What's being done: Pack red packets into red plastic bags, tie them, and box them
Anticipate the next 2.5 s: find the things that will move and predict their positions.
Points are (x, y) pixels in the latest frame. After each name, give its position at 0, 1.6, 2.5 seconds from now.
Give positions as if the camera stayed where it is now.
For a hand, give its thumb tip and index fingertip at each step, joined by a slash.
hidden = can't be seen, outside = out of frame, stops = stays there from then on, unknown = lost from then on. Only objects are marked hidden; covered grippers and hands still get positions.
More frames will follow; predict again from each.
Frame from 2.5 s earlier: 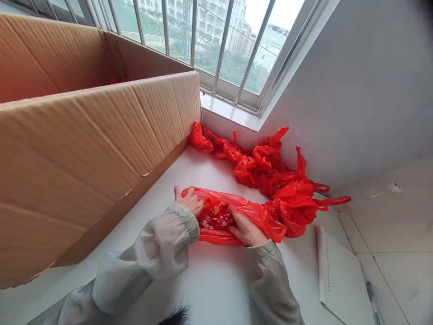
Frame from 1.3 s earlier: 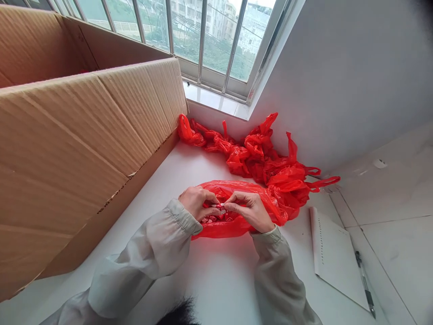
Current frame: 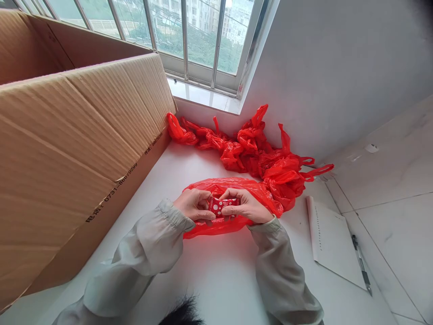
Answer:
right hand: (219, 212)/(221, 205) (226, 210)/(235, 210) (222, 200)/(218, 188)

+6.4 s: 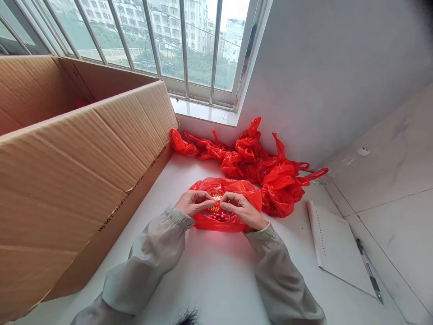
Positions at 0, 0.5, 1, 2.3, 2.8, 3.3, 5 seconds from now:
red plastic bag: (223, 205) (223, 205) (223, 205) (211, 204) (217, 208) stops
red and gold packet: (216, 201) (215, 198) (210, 201) hidden (204, 200) stops
dark maroon packet: hidden hidden hidden hidden hidden (208, 219) (212, 205)
left hand: (220, 203)/(213, 206) (219, 199)/(214, 204) (211, 195)/(208, 203) unknown
right hand: (219, 203)/(225, 209) (214, 204)/(218, 204) (214, 197)/(221, 204) (205, 197)/(202, 188) (217, 232)/(212, 238) (223, 223)/(220, 212) (212, 215)/(211, 208)

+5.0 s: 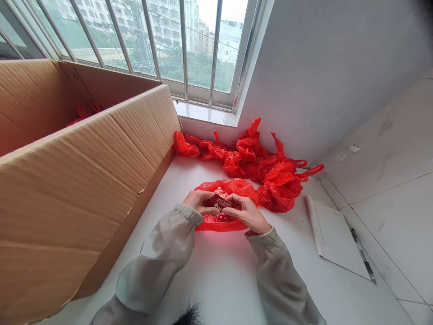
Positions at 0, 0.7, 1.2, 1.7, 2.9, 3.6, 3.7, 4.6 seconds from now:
right hand: (221, 211)/(219, 205) (223, 207)/(218, 201) (217, 215)/(215, 214) (241, 220)/(238, 218) (228, 225)/(235, 224) (228, 238)/(231, 236) (230, 230)/(233, 229) (233, 216)/(235, 202)

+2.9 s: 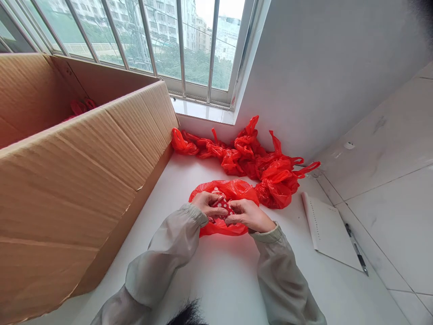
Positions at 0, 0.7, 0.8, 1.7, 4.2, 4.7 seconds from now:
red plastic bag: (224, 206) (224, 206) (224, 206) (224, 207) (226, 215) (226, 215)
red polka-dot packet: (223, 208) (223, 219) (225, 214) (226, 213) (219, 223) (219, 223)
left hand: (229, 213)/(222, 213) (223, 232)/(221, 224) (222, 223)/(221, 218) (219, 222)/(224, 223) (225, 204)/(221, 202) (227, 209)/(220, 207)
right hand: (226, 222)/(233, 221) (226, 234)/(229, 232) (228, 226)/(231, 225) (231, 213)/(233, 199) (235, 197)/(241, 207) (235, 211)/(234, 213)

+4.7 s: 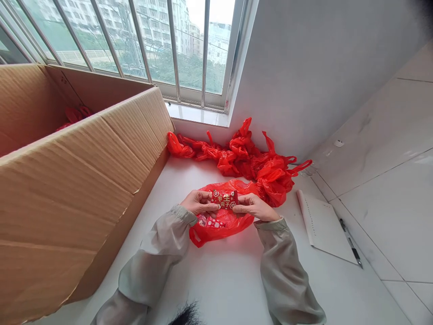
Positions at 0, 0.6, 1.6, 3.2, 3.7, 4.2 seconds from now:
red packet with gold characters: (225, 200) (225, 211) (226, 222) stops
left hand: (223, 210)/(217, 207) (224, 215)/(217, 216) (214, 212)/(217, 200) (189, 216)/(191, 197) (193, 192)/(195, 181) (199, 215)/(180, 219)
right hand: (231, 210)/(231, 213) (225, 213)/(225, 210) (217, 208)/(215, 199) (211, 212)/(207, 204) (248, 194)/(247, 182) (259, 201)/(261, 201)

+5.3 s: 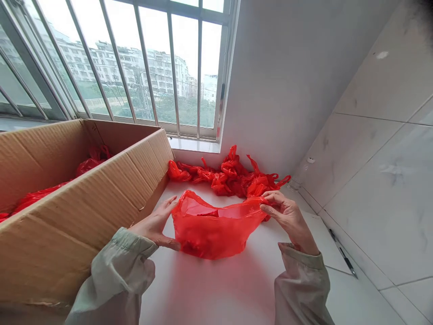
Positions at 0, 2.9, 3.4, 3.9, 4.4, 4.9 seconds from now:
left hand: (180, 243)/(184, 197) (210, 200)/(216, 214) (226, 216)/(223, 224) (222, 200)/(231, 213) (226, 205)/(226, 212) (220, 213)/(221, 222)
right hand: (260, 205)/(260, 205) (227, 197)/(231, 201) (219, 202)/(222, 204) (227, 193)/(221, 187) (218, 228)/(218, 231) (219, 199)/(209, 203)

